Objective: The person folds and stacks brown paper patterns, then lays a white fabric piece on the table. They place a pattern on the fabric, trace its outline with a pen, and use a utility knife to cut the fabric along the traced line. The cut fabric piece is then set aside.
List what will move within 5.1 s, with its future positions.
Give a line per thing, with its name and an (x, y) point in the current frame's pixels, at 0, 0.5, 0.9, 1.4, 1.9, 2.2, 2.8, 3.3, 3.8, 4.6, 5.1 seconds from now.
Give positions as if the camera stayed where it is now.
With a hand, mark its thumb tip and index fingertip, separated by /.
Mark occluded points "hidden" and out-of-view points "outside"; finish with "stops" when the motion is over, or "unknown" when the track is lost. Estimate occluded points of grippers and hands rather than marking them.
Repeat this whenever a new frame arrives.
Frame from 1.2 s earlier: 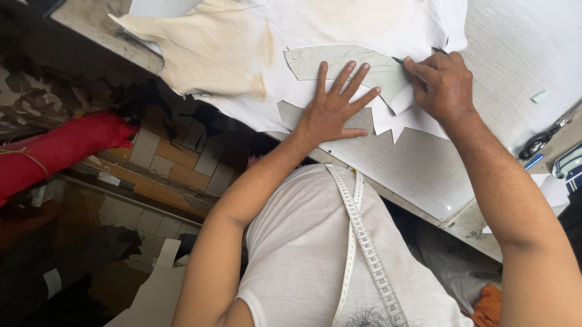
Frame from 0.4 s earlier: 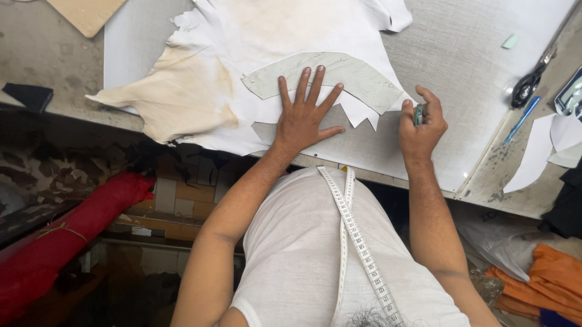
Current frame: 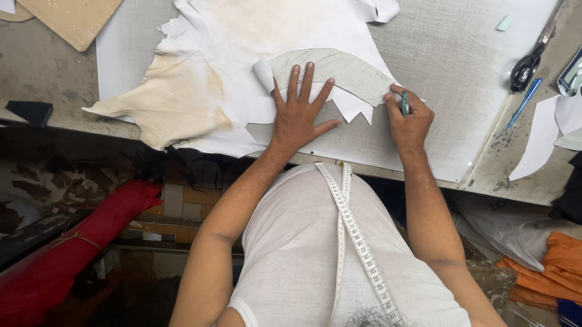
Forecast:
teal utility knife: (404, 103) (397, 81) (350, 56) (359, 57) (381, 69) (415, 71) (404, 87) (409, 79) (374, 64) (374, 64) (414, 93)
curved grey-green paper pattern: (329, 67) (329, 67) (329, 67) (329, 67) (329, 67) (329, 67) (316, 68) (317, 72) (313, 68) stops
left hand: (340, 126)/(333, 81) (339, 128)/(331, 82) (339, 129)/(331, 82) (340, 129)/(332, 82) (341, 130)/(334, 82) (341, 129)/(334, 81) (343, 130)/(332, 79) (351, 137)/(370, 97) (349, 137)/(368, 97) (349, 134)/(367, 95) (358, 132)/(371, 93)
right hand: (389, 97)/(394, 90) (390, 90)/(398, 71) (354, 63)/(349, 50) (365, 62)/(360, 55) (386, 77)/(383, 69) (401, 78)/(407, 58) (383, 87)/(405, 76) (399, 84)/(408, 64) (379, 70)/(375, 61) (380, 70)/(374, 62) (422, 99)/(413, 89)

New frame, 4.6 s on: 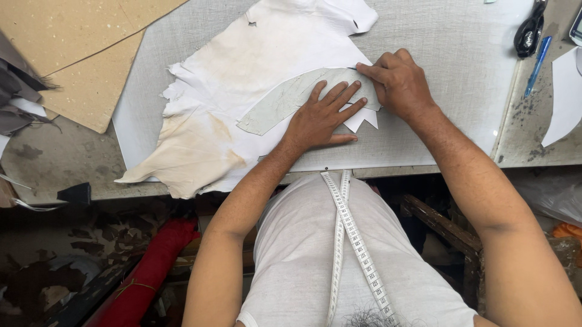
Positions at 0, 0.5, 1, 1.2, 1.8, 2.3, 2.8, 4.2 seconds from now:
teal utility knife: (362, 70) (413, 85) (417, 89) (408, 99) (430, 137) (394, 106) (381, 103) (357, 109)
curved grey-green paper pattern: (307, 87) (307, 87) (307, 87) (307, 87) (327, 63) (328, 61) (317, 59) (327, 70)
small white triangular fabric scrap: hidden (427, 86) (427, 86) (427, 86) (397, 149) hidden hidden hidden
left hand: (355, 142)/(363, 100) (363, 138)/(366, 98) (398, 90)/(404, 73) (400, 88)/(406, 72) (388, 92)/(403, 68) (273, 128)/(265, 107) (260, 132)/(248, 109) (243, 114)/(247, 107)
right hand: (370, 74)/(361, 68) (424, 89)/(411, 82) (411, 95)/(420, 80) (403, 99)/(414, 83) (427, 137)/(423, 121) (382, 105)/(386, 92) (369, 99)/(372, 87) (350, 119)/(351, 100)

